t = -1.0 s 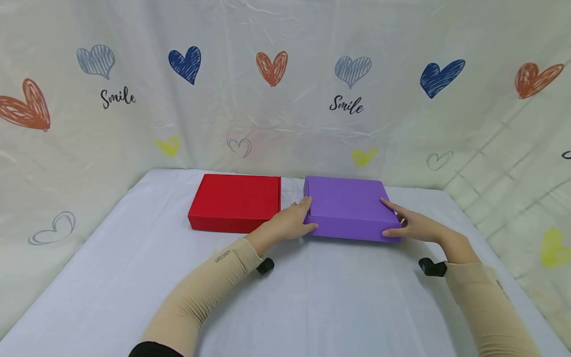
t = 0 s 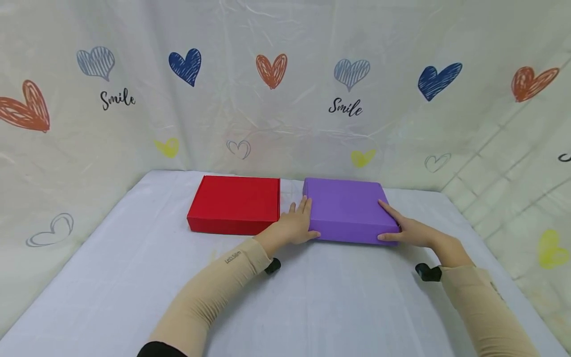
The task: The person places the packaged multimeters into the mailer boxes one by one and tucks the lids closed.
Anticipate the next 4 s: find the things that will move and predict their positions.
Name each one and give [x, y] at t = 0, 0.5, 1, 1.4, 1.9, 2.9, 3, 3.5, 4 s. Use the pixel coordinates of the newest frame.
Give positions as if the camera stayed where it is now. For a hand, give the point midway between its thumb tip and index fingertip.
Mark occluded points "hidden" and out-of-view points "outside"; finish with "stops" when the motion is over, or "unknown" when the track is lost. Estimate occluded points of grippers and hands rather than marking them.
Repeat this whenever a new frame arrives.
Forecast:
right hand: [388, 218] [387, 219] [390, 220] [403, 233] [406, 238] [406, 242] stops

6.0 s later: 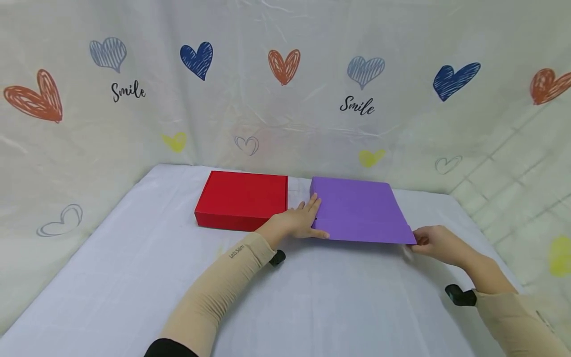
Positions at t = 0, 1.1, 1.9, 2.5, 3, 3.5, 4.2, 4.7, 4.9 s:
right hand: [418, 250] [422, 237] [413, 242] [405, 230] stops

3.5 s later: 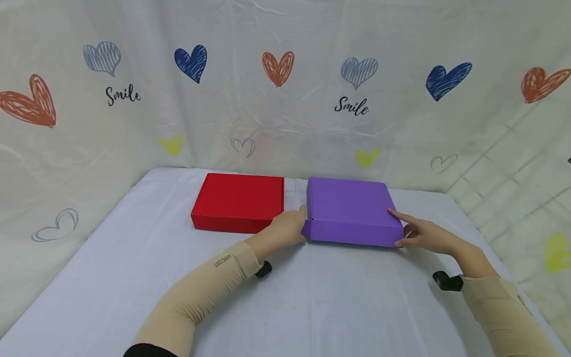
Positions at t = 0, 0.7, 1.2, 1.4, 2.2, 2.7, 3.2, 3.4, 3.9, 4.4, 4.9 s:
left hand: [313, 227] [317, 236] [319, 236] [319, 235] [320, 232] [324, 218] stops
right hand: [401, 228] [404, 228] [404, 228] [405, 229] [404, 229] [402, 228] [399, 223] [397, 222] [393, 220] stops

